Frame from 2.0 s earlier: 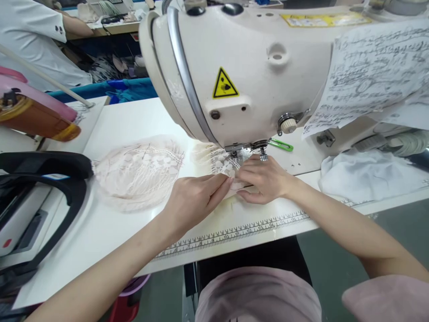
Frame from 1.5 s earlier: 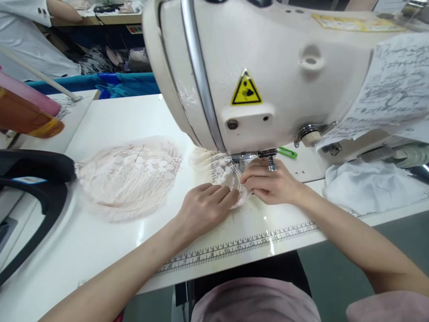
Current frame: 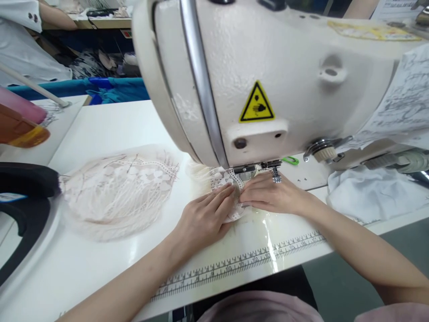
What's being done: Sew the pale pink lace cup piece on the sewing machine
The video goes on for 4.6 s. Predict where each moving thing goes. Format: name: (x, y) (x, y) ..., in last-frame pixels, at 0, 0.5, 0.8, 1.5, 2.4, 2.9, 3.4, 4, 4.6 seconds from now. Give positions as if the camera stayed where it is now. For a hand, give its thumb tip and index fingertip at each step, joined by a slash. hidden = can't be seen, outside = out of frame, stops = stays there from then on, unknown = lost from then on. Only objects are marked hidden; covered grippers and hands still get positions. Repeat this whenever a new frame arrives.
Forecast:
pale pink lace cup piece: (218, 183) (219, 182) (217, 180) (211, 179) (212, 177) (211, 174) (211, 172) stops
left hand: (237, 211)/(238, 199) (238, 207)/(244, 194) (236, 203)/(244, 191) (221, 200)/(229, 196) (230, 196)/(237, 180) (233, 195)/(239, 181) (235, 193)/(239, 178) (228, 192)/(234, 188) (226, 195)/(239, 181)
right hand: (246, 200)/(241, 201) (248, 193)/(241, 195) (248, 189)/(244, 190) (241, 196)/(233, 201) (249, 185)/(239, 190) (251, 179)/(243, 183) (249, 178)/(243, 179) (247, 183)/(236, 187) (237, 193)/(232, 199)

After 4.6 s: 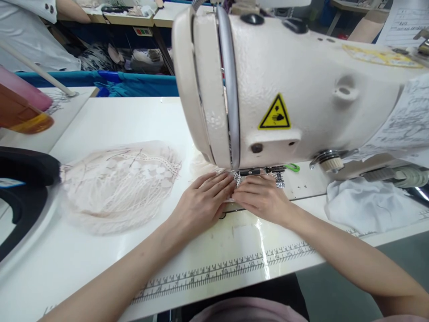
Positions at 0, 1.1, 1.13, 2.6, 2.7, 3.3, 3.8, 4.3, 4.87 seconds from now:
pale pink lace cup piece: (213, 171) (213, 171) (213, 171) (211, 170) (211, 169) (210, 167) (209, 167) stops
right hand: (237, 195)/(232, 201) (247, 188)/(240, 195) (247, 188)/(241, 194) (248, 187)/(238, 191) (245, 188)/(238, 192) (246, 187)/(236, 191) (248, 185)/(239, 191) (249, 180)/(243, 184) (245, 182)/(242, 180)

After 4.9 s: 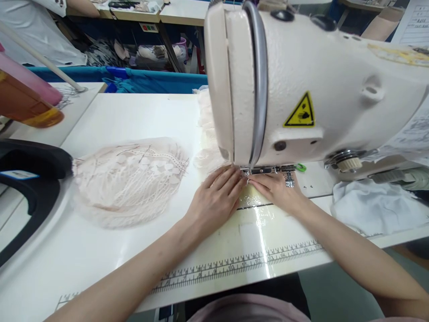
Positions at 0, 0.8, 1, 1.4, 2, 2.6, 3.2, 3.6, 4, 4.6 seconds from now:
pale pink lace cup piece: (214, 163) (214, 163) (215, 162) (214, 159) (214, 151) (215, 142) hidden hidden hidden hidden
pale pink lace cup piece: (131, 181) (131, 181) (131, 181) (131, 181) (131, 181) (220, 207) (236, 218) (233, 207) (232, 203) (232, 198)
left hand: (240, 193)/(248, 180) (239, 191)/(241, 174) stops
right hand: (253, 180)/(249, 178) (246, 190)/(244, 176) (246, 187)/(244, 175) (256, 175)/(253, 176) (256, 177)/(256, 175) (258, 176)/(255, 174) (263, 184)/(247, 189) (265, 182)/(249, 185) stops

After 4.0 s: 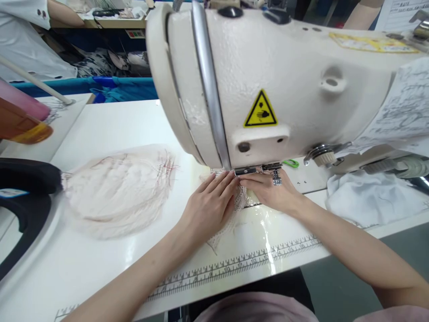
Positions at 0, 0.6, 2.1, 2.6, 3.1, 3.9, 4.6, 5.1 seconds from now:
pale pink lace cup piece: (225, 206) (224, 200) (224, 188) (222, 187) (221, 184) (218, 180) (216, 176) (213, 174)
left hand: (235, 196)/(239, 178) (237, 202)/(241, 183) (221, 200)/(239, 183) (228, 199)/(239, 182) (235, 197)/(241, 180) (222, 195)/(236, 183) (229, 198)/(233, 179) (231, 198)/(235, 180)
right hand: (256, 182)/(241, 183) (255, 181)/(243, 184) (245, 190)/(238, 198) (247, 188)/(242, 195) (248, 186)/(244, 188) (244, 188)/(235, 193) (247, 186)/(238, 192) (247, 185)/(242, 186)

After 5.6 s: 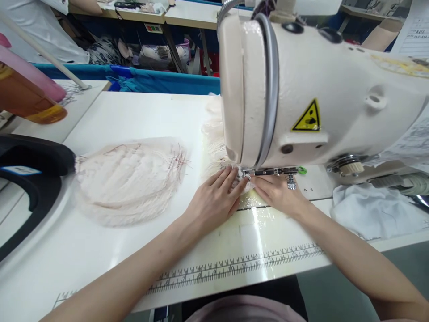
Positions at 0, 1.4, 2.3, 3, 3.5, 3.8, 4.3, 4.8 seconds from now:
pale pink lace cup piece: (223, 168) (230, 182) (230, 184) (228, 180) (228, 180) (229, 177) (226, 172) (224, 171)
left hand: (240, 194)/(247, 177) (236, 198)/(234, 204) (232, 201)/(246, 182) (238, 199)/(245, 179) (242, 200)/(246, 178) (241, 198)/(246, 177) (241, 199)/(249, 185) (237, 193)/(242, 186)
right hand: (258, 182)/(253, 180) (243, 210)/(243, 206) (242, 207)/(241, 211) (251, 198)/(246, 205) (259, 192)/(252, 199) (259, 190)/(256, 197) (263, 184)/(257, 189) (252, 193)/(242, 196)

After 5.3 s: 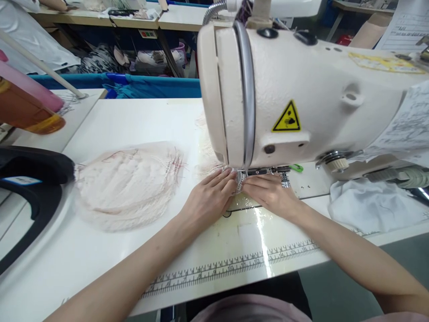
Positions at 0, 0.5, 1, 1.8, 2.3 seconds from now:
left hand: (233, 190)/(236, 184) (233, 190)/(239, 178) stops
right hand: (251, 187)/(241, 194) (251, 183)/(246, 186) (252, 177)/(245, 180) (247, 188)/(244, 182) (247, 187)/(244, 180)

